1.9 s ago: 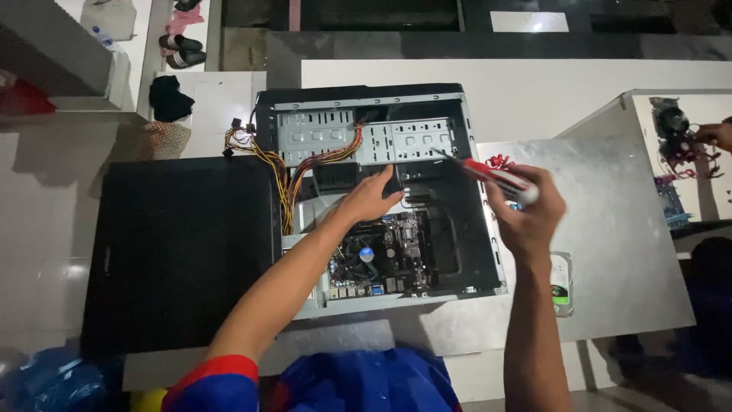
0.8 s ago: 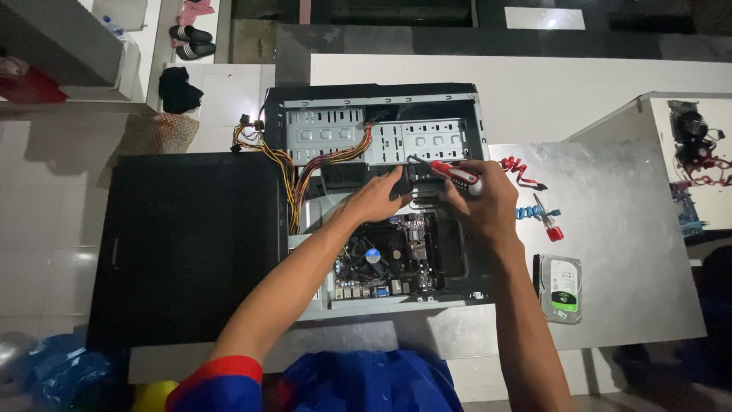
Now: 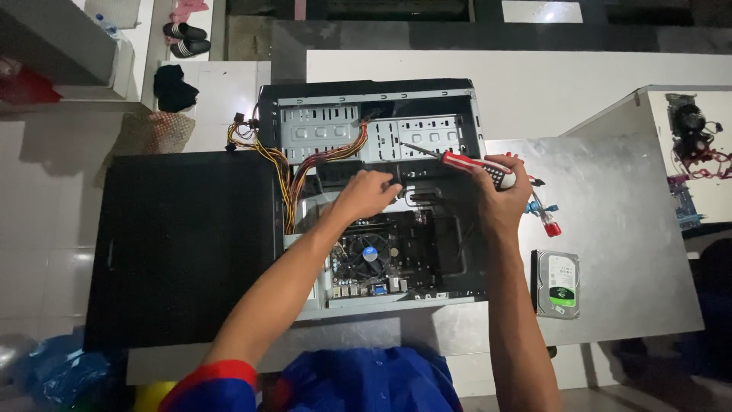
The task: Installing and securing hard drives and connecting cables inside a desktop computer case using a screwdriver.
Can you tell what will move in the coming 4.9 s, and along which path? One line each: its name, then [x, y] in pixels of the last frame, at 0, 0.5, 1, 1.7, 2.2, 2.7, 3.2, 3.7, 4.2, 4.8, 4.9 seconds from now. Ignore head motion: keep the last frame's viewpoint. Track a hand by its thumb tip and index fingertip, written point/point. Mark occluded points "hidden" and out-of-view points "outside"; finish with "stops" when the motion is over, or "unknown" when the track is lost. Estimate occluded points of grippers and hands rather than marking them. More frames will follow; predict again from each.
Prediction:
red and white flag-patterned screwdriver: [463, 162] [462, 172] [457, 174] [453, 173] [451, 171] [453, 170] [455, 169] [483, 157] [456, 146] [447, 143] [446, 143]
small metal screw: [401, 143] [397, 153] [394, 162] [391, 159] [391, 156] [391, 155] [390, 153] [422, 135] [408, 154] [402, 156] [401, 156]
left hand: [401, 188]/[392, 179] [389, 159]/[395, 145] [389, 159]/[393, 156] [387, 157]/[391, 151] [389, 156]/[389, 149] [387, 154]/[388, 148] [385, 149]/[385, 142] [404, 196]/[398, 171] [412, 193]/[398, 168] [409, 189]/[396, 171] [410, 188]/[395, 175]
right hand: [472, 166]/[487, 158] [484, 171]/[487, 164] [473, 175]/[481, 166] [474, 165]/[473, 167] [476, 162]/[474, 164] [477, 161]/[475, 163] [482, 162]/[478, 163] [513, 152]/[517, 155] [464, 134]/[487, 132] [448, 131]/[472, 127] [448, 132]/[470, 127]

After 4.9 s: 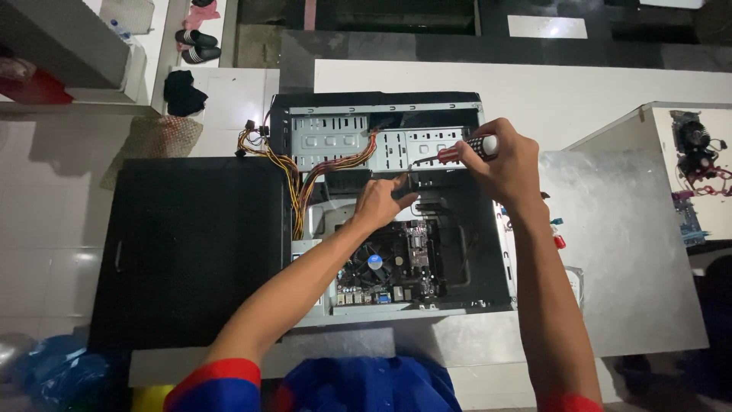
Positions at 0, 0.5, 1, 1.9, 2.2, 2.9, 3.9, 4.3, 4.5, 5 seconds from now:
red and white flag-patterned screwdriver: [455, 153] [454, 153] [448, 154] [429, 145] [428, 144] [430, 145] [431, 144] [430, 146] [431, 147] [431, 140]
right hand: [457, 143]/[479, 138] [454, 140]/[477, 137] [452, 144]/[472, 136] [425, 124]/[458, 121] [431, 134]/[442, 117] [432, 143]/[439, 109] [424, 126]/[441, 108] [438, 127]/[454, 120] [437, 155]/[430, 118] [439, 135]/[433, 116]

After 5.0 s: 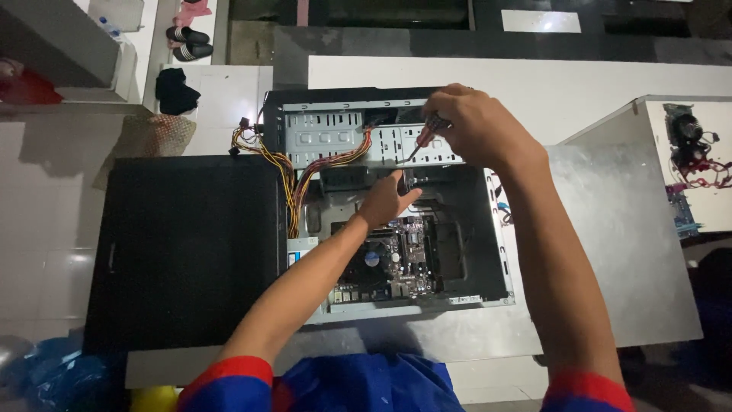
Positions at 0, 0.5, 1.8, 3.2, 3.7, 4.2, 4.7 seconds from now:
right hand: [435, 130]/[428, 111] [435, 132]/[428, 119] [435, 128]/[443, 111] [420, 140]/[423, 116] [425, 139]/[433, 113] stops

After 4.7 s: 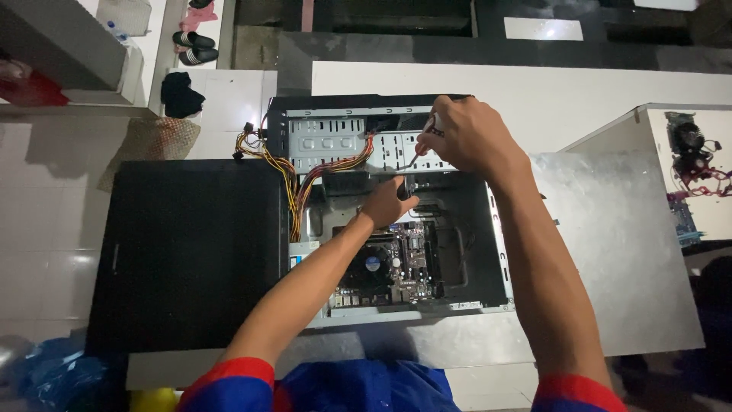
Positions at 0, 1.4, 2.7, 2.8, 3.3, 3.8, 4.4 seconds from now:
red and white flag-patterned screwdriver: [424, 143] [425, 144] [427, 140] [426, 140] [425, 142] [426, 144] [564, 184]
right hand: [425, 144]/[439, 120] [427, 139]/[443, 117] [426, 147]/[439, 119] [426, 147]/[426, 113] [429, 144]/[430, 120] [429, 151]/[430, 125] [582, 180]/[593, 159]

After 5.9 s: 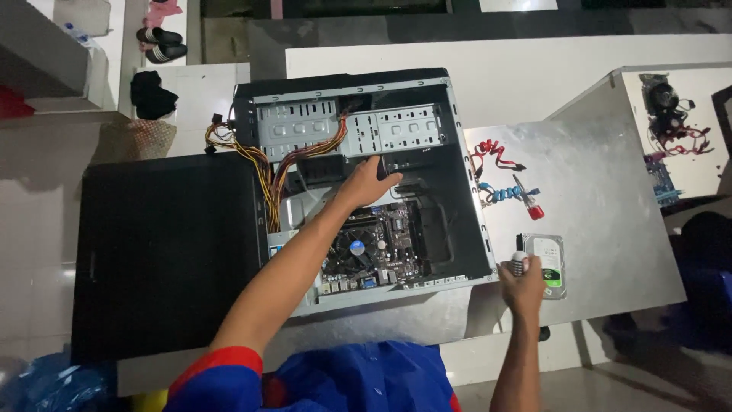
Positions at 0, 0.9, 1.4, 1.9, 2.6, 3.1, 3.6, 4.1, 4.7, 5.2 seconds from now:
red and white flag-patterned screwdriver: [518, 265] [417, 170] [415, 181] [424, 185] [443, 129] [440, 132] [439, 130] [431, 130] stops
small metal screw: hidden [397, 149] [397, 153] [404, 159] [377, 144] [378, 145] [375, 143] [370, 136] [368, 130] [368, 129]
left hand: [401, 175]/[376, 157] [395, 158]/[394, 139] [397, 158]/[397, 148] [402, 163]/[406, 157] [374, 146]/[375, 141] [372, 143]/[376, 139] [372, 144]/[373, 137] [367, 140]/[367, 131] [367, 132]/[366, 121] [371, 137]/[364, 117]
right hand: [497, 268]/[519, 262] [401, 145]/[410, 137] [400, 153]/[409, 144] [403, 160]/[413, 151] [483, 119]/[471, 107] [477, 127]/[472, 111] [473, 126]/[470, 112] [457, 124]/[463, 114] [454, 120]/[457, 121] [458, 119]/[458, 123]

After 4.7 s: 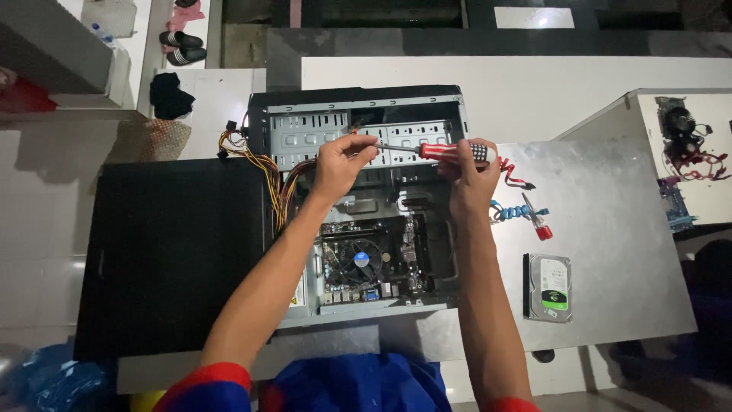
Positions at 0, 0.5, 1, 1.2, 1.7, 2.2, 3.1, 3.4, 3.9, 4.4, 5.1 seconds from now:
red and white flag-patterned screwdriver: [439, 152] [440, 152] [439, 152] [439, 152] [439, 152] [476, 143] [432, 113] [431, 115] [423, 112] [409, 102] [400, 105]
small metal screw: [377, 145] [378, 144] [380, 147] [379, 147] [379, 146] [413, 119] [392, 130] [391, 133] [388, 134] hidden hidden
left hand: [376, 147]/[376, 137] [380, 152]/[374, 132] [377, 146]/[378, 140] [378, 146]/[378, 139] [376, 145]/[376, 136] [413, 191]/[387, 180] [399, 188]/[385, 200] [404, 189]/[386, 193] [409, 190]/[386, 196] [404, 191]/[386, 175] [403, 190]/[386, 174]
right hand: [463, 140]/[467, 141] [467, 140]/[467, 143] [466, 141]/[467, 143] [467, 140]/[467, 142] [468, 138]/[468, 142] [507, 139]/[503, 145] [428, 99]/[455, 94] [430, 100]/[457, 94] [423, 95]/[445, 88] [418, 80]/[426, 75] [379, 63]/[411, 60]

